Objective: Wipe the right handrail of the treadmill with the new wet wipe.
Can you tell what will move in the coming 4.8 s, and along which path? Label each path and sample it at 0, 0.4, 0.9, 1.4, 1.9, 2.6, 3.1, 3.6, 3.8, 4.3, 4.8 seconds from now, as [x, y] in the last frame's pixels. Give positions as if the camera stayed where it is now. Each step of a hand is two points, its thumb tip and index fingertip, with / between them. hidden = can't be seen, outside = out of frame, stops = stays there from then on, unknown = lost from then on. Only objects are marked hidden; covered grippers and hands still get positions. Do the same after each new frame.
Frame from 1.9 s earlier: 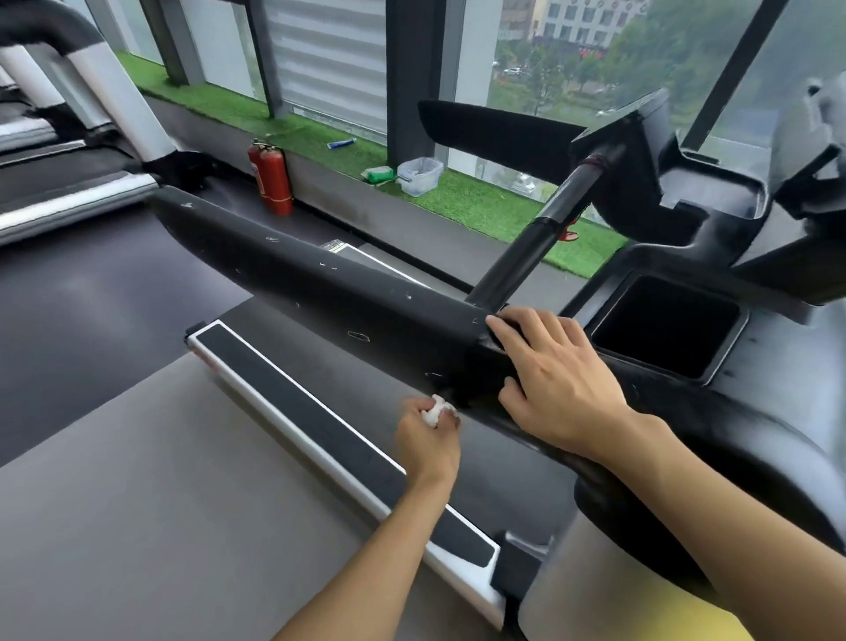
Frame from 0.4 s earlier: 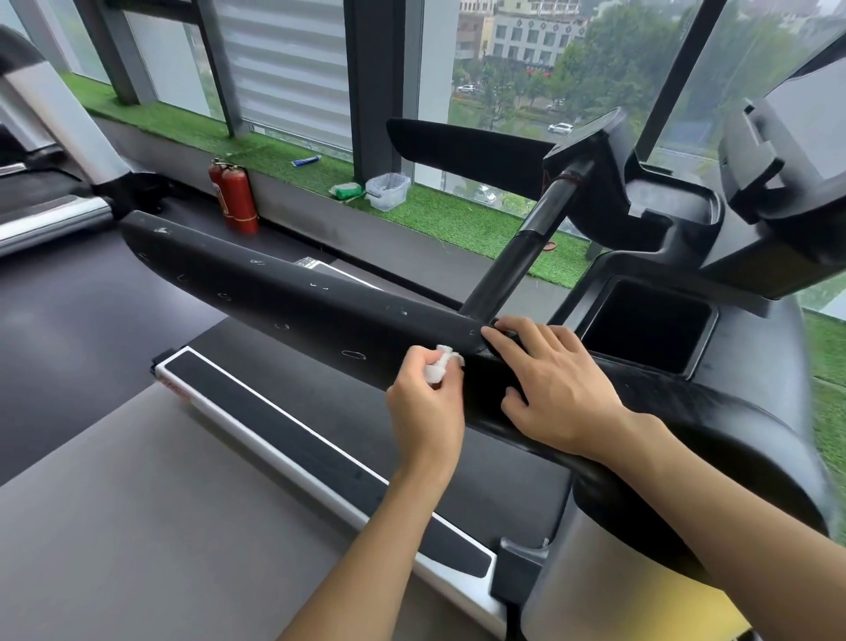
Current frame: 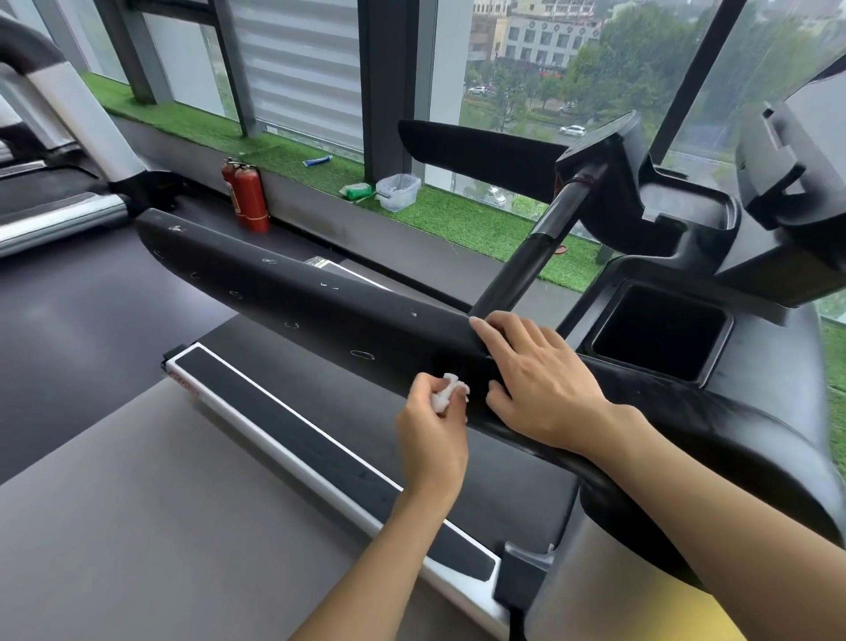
crumpled white wet wipe: [448, 393] [419, 411] [406, 405] [421, 395] [420, 372] [408, 369] [408, 406] [389, 389] [391, 365] [378, 342] [378, 357]
left hand: [457, 384]/[453, 391] [422, 409]/[418, 404] [416, 400]/[413, 397] [434, 387]/[427, 389] [430, 363]/[428, 365] [416, 361]/[414, 365] [413, 405]/[408, 401] [400, 380]/[394, 379] [401, 357]/[396, 356] [393, 333]/[392, 336] [389, 345]/[387, 351]
right hand: [490, 382]/[476, 318] [493, 385]/[476, 322] [492, 385]/[477, 324] [492, 385]/[475, 322] [494, 386]/[476, 322] [445, 360]/[424, 303] [442, 361]/[426, 311] [440, 362]/[426, 312] [440, 361]/[426, 313] [439, 362]/[424, 310] [421, 347]/[405, 304]

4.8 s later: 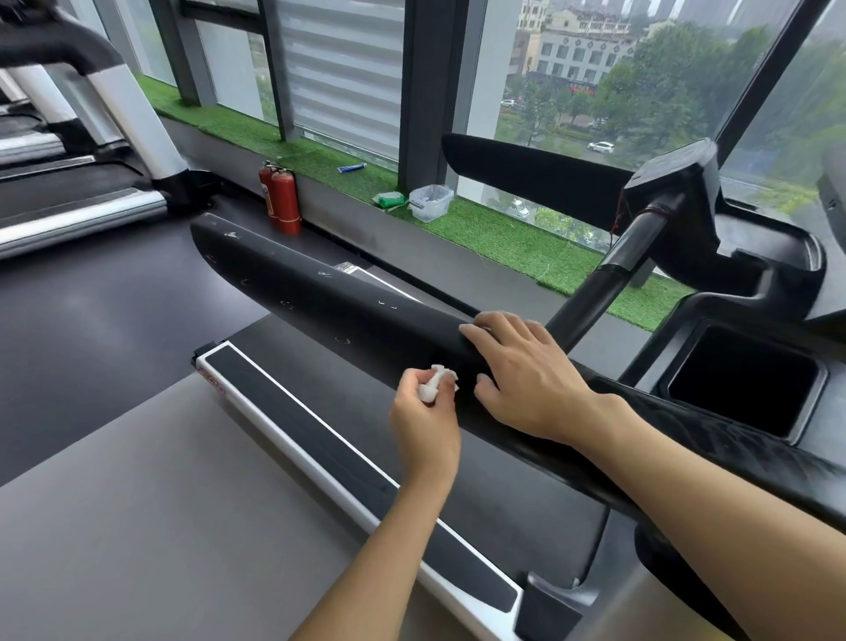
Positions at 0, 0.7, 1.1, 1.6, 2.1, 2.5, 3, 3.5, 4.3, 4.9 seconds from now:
crumpled white wet wipe: [436, 383] [426, 408] [426, 419] [424, 415] [415, 396] [416, 386] [423, 367] [420, 355] [406, 386] [398, 396]
left hand: [448, 372]/[447, 379] [432, 402]/[429, 401] [431, 417]/[435, 414] [429, 406]/[432, 411] [420, 388]/[417, 389] [422, 375]/[421, 379] [432, 354]/[430, 364] [431, 341]/[425, 355] [416, 378]/[412, 380] [405, 403]/[405, 403]
right hand: [484, 377]/[467, 329] [480, 381]/[466, 332] [479, 383]/[464, 333] [479, 381]/[465, 332] [479, 384]/[465, 333] [478, 385]/[464, 332] [478, 385]/[464, 332] [476, 384]/[464, 331] [461, 374]/[438, 335] [466, 377]/[438, 331]

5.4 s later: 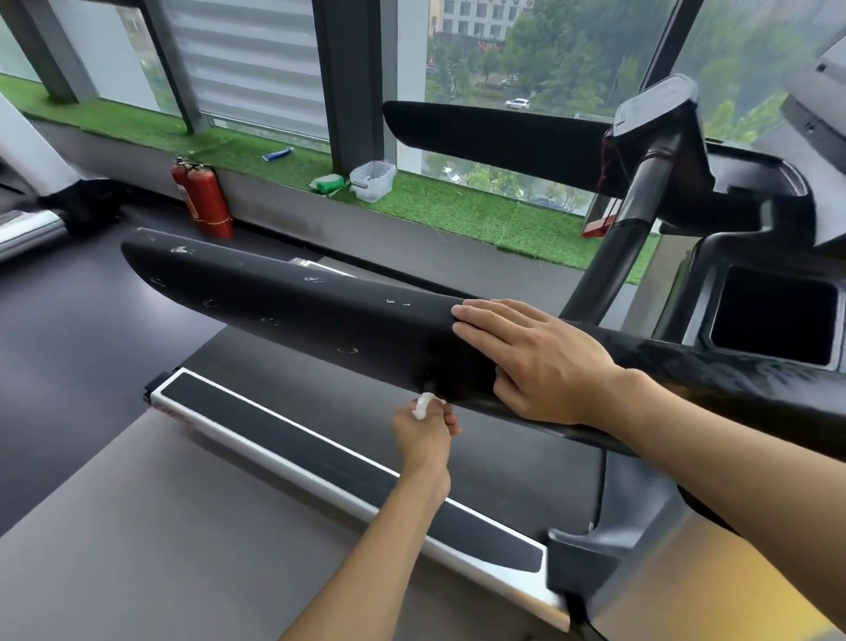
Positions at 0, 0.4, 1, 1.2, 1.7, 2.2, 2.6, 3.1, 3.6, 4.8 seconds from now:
crumpled white wet wipe: [424, 406] [419, 397] [413, 361] [414, 349] [413, 343] [403, 374] [423, 340] [405, 347] [407, 377] [386, 368]
left hand: [427, 405]/[441, 403] [429, 391]/[425, 389] [423, 354]/[424, 357] [420, 338]/[416, 345] [424, 341]/[430, 341] [421, 379]/[419, 366] [425, 343]/[421, 331] [404, 351]/[406, 351] [406, 383]/[402, 377] [386, 371]/[383, 368]
right hand: [500, 366]/[460, 322] [497, 368]/[459, 325] [499, 368]/[459, 325] [496, 367]/[458, 324] [476, 358]/[450, 317] [425, 377]/[409, 386] [480, 341]/[448, 318] [454, 350]/[426, 310] [437, 337]/[422, 306] [435, 345]/[424, 308]

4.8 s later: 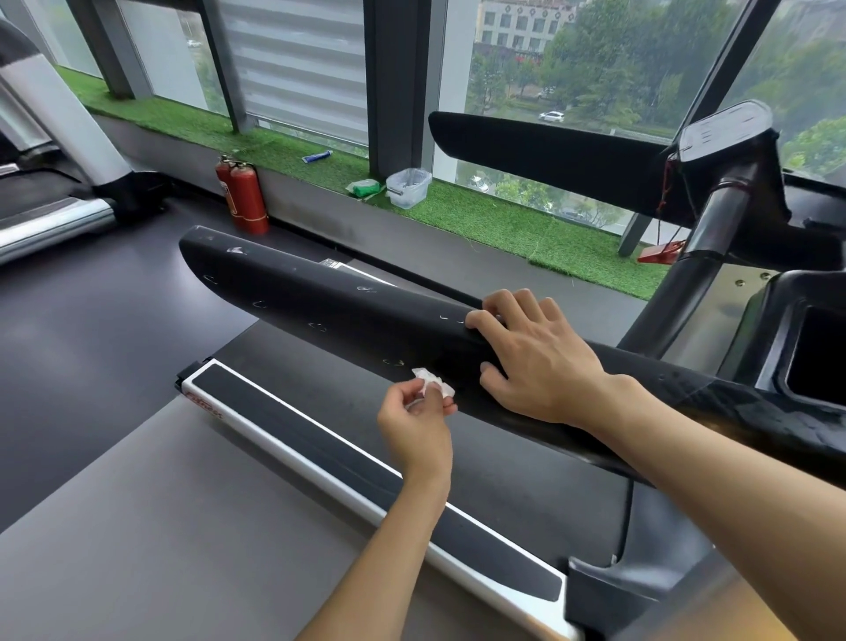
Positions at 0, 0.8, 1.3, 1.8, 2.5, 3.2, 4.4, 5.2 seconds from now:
crumpled white wet wipe: [432, 383] [439, 348] [426, 364] [421, 390] [413, 386] [405, 353] [398, 379] [404, 381]
left hand: [432, 387]/[429, 383] [435, 340]/[435, 343] [423, 367]/[420, 360] [423, 395]/[414, 385] [411, 386]/[407, 381] [404, 352]/[406, 353] [401, 385]/[396, 377] [399, 383]/[396, 376]
right hand: [488, 365]/[478, 326] [474, 354]/[459, 312] [458, 359]/[440, 307] stops

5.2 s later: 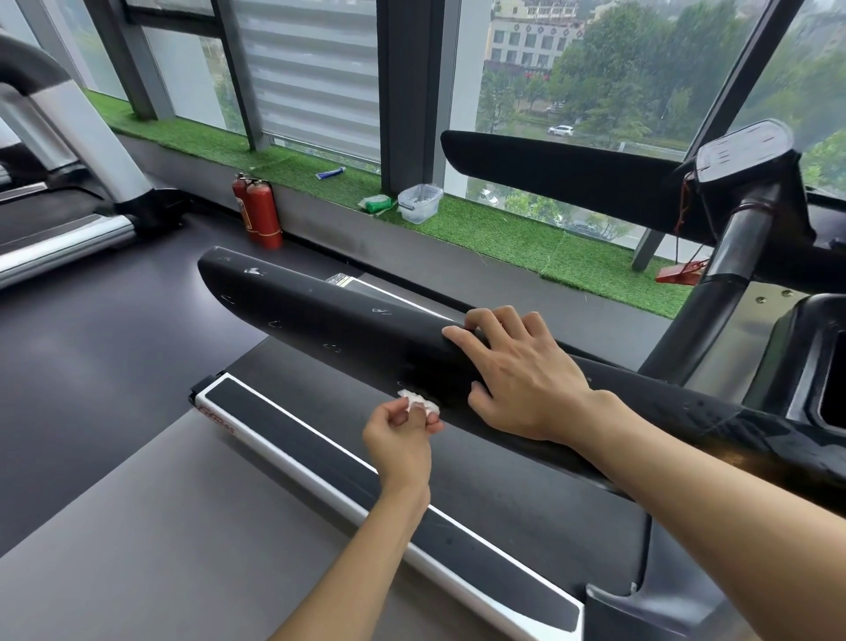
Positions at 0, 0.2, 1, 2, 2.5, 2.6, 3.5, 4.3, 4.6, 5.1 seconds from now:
crumpled white wet wipe: [419, 403] [409, 397] [408, 358] [387, 391] [397, 402] [392, 396] [372, 336] [378, 379] [374, 394] [363, 373]
left hand: [414, 406]/[410, 398] [406, 399]/[401, 392] [401, 347]/[405, 351] [386, 394]/[379, 387] [396, 405]/[393, 399] [390, 399]/[387, 395] [369, 327]/[372, 331] [377, 383]/[369, 375] [378, 397]/[370, 388] [368, 374]/[360, 369]
right hand: [475, 382]/[457, 330] [475, 383]/[457, 331] [444, 378]/[426, 329] [435, 370]/[427, 331] [436, 368]/[426, 329] [434, 369]/[424, 329] [433, 369]/[424, 330] [397, 350]/[393, 312] stops

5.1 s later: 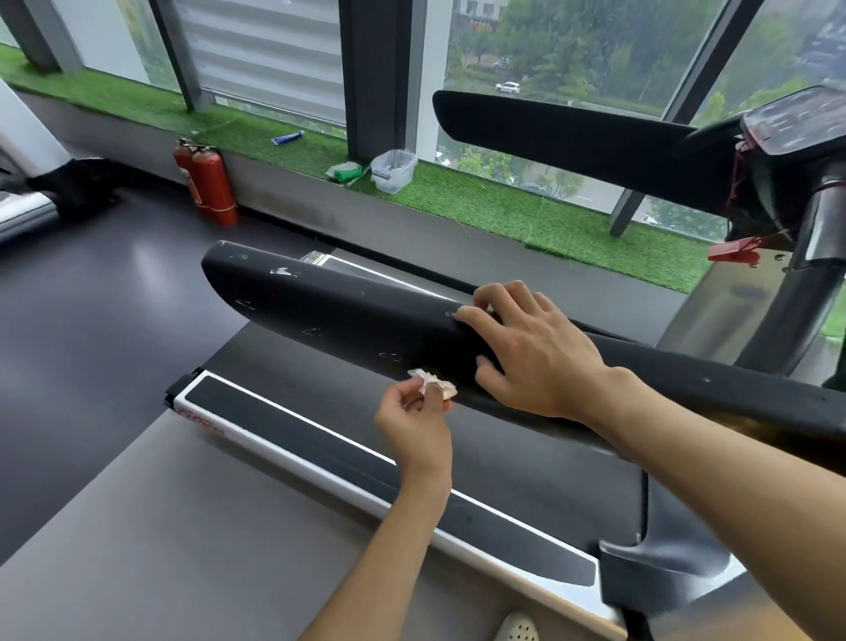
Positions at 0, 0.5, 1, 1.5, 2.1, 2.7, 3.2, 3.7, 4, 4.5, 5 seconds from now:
crumpled white wet wipe: [432, 383] [434, 344] [435, 361] [417, 386] [407, 366] [397, 333] [393, 363] [381, 378] [383, 373] [388, 340] [372, 337]
left hand: [436, 383]/[430, 379] [427, 337]/[427, 336] [426, 355]/[428, 354] [414, 388]/[404, 377] [402, 366]/[401, 360] [388, 327]/[391, 330] [389, 365]/[391, 361] [378, 381]/[372, 372] [376, 375]/[372, 367] [374, 333]/[378, 333] [365, 330]/[371, 333]
right hand: [481, 357]/[467, 313] [480, 359]/[466, 315] [480, 359]/[466, 314] [481, 361]/[467, 315] [480, 362]/[466, 315] [480, 359]/[463, 314] [441, 349]/[422, 305] [442, 351]/[422, 307] [443, 350]/[423, 306] [441, 349]/[423, 306] [399, 338]/[387, 305]

